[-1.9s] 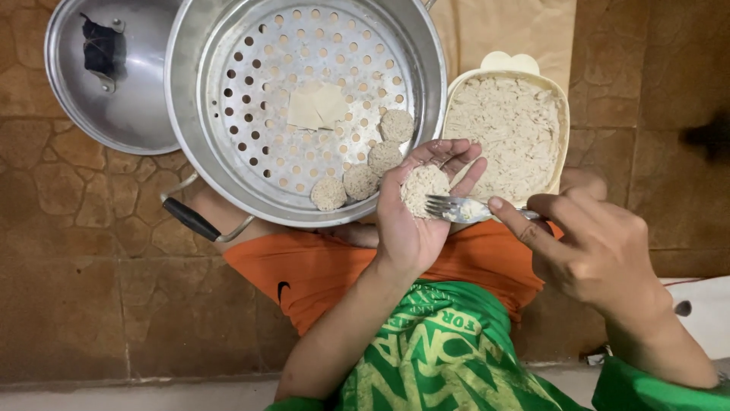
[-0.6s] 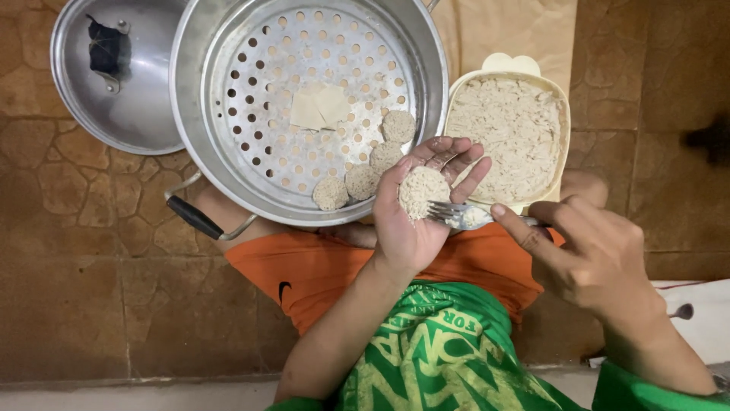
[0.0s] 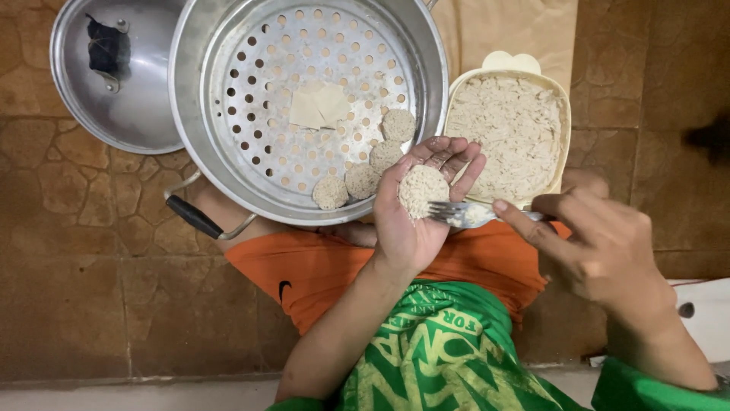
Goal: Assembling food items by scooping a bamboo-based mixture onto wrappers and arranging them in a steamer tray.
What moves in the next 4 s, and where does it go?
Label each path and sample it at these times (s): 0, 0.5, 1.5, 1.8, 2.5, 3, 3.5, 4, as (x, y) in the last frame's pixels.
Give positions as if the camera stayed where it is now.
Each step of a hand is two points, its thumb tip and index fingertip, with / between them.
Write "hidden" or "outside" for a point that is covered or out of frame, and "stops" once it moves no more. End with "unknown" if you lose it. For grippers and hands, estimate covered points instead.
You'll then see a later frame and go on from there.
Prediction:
metal fork: (486, 215) (490, 206) (478, 200) (481, 201) (500, 193) (506, 198) (511, 199) (501, 208)
left hand: (409, 160)/(444, 142) (419, 160)/(456, 144) (421, 165)/(463, 149) (417, 165)/(459, 148) (413, 162)/(457, 145) (401, 159)/(452, 141) (406, 158)/(454, 141) (405, 155)/(447, 137)
right hand: (538, 218)/(499, 204) (548, 208)/(506, 192) (539, 208)/(490, 188) (544, 207)/(495, 188) (570, 198)/(519, 182) (579, 201)/(523, 183) (578, 203)/(530, 187) (556, 208)/(520, 196)

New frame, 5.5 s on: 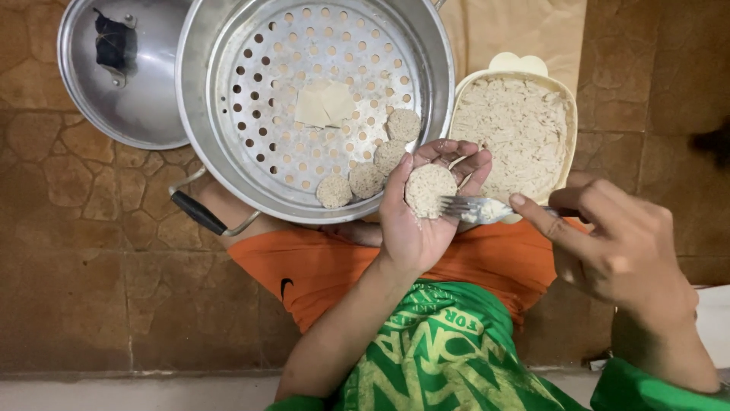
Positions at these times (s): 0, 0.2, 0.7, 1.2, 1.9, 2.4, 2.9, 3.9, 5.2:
metal fork: (500, 211) (501, 203) (501, 208) (475, 208) (497, 196) (494, 203) (493, 200) (507, 202) (541, 177)
round bamboo-mixture dumpling: (430, 191) (434, 193) (425, 191) (438, 193) (432, 189) (436, 192) (431, 192) (431, 199) (407, 184)
left hand: (410, 154)/(453, 144) (416, 165)/(454, 138) (410, 161)/(452, 140) (427, 166)/(466, 146) (408, 171)/(464, 133) (423, 159)/(469, 142) (421, 160)/(463, 142) (420, 169)/(470, 145) (380, 139)/(439, 116)
right hand: (564, 214)/(519, 198) (566, 200)/(516, 191) (565, 214)/(516, 196) (535, 220)/(485, 195) (564, 197)/(511, 181) (556, 214)/(511, 192) (552, 208)/(511, 190) (572, 203)/(526, 190) (573, 188)/(561, 157)

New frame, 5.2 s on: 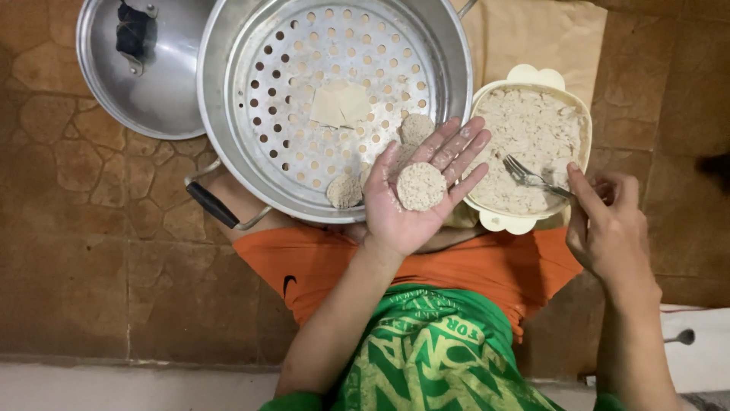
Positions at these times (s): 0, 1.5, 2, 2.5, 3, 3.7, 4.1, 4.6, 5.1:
metal fork: (550, 187) (576, 186) stops
round bamboo-mixture dumpling: (421, 186) (418, 183) (434, 77) (427, 91) (431, 93) (432, 97) hidden hidden hidden
left hand: (396, 140)/(456, 121) (379, 144)/(450, 116) (310, 129)/(319, 101) (303, 136)/(314, 121) (304, 133)/(314, 118) (299, 140)/(308, 125) (294, 144)/(304, 128) (299, 143)/(306, 128) (300, 141)/(309, 126)
right hand: (581, 200)/(572, 169) (423, 214)/(396, 161) (448, 102)/(415, 56) (442, 103)/(416, 83) (454, 62)/(407, 73) (444, 77)/(414, 88) (383, 109)/(376, 82) (358, 117)/(364, 88) (399, 77)/(378, 63)

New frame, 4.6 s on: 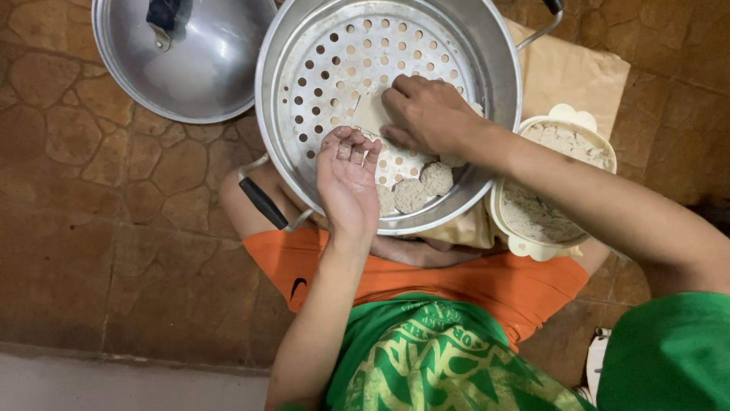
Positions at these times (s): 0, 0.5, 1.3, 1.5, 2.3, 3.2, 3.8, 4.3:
metal fork: (575, 219) (575, 219) (575, 219) (575, 219) (575, 219) (559, 208) (581, 155) (572, 149)
square dough wrapper: hidden (416, 104) (504, 198) (519, 197) (515, 195) (479, 188) stops
left hand: (334, 147)/(344, 133) (336, 145)/(347, 132) (464, 154)/(524, 125) (478, 149)/(534, 122) (468, 147)/(537, 130) (456, 141)/(507, 130) stops
right hand: (386, 129)/(394, 101) (431, 96)/(413, 79) (516, 208)/(524, 199) (526, 204)/(557, 177) (510, 217)/(520, 194) (603, 223)/(595, 202) (620, 162)/(630, 168) (612, 131)/(631, 139)

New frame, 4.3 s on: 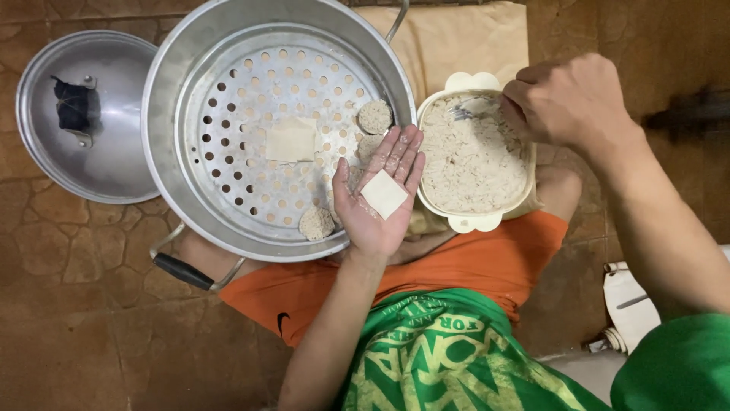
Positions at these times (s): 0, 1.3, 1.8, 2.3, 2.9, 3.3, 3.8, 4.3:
metal fork: (493, 112) (478, 115) (476, 114) (473, 119) (463, 120) (461, 122) (461, 127) (465, 131)
right hand: (507, 90)/(530, 92) (494, 106)/(515, 110) (497, 113)/(513, 111) (497, 114)/(504, 119) (474, 112)/(496, 111) (479, 116)/(494, 126) (478, 125)/(489, 126) (480, 127)/(487, 129)

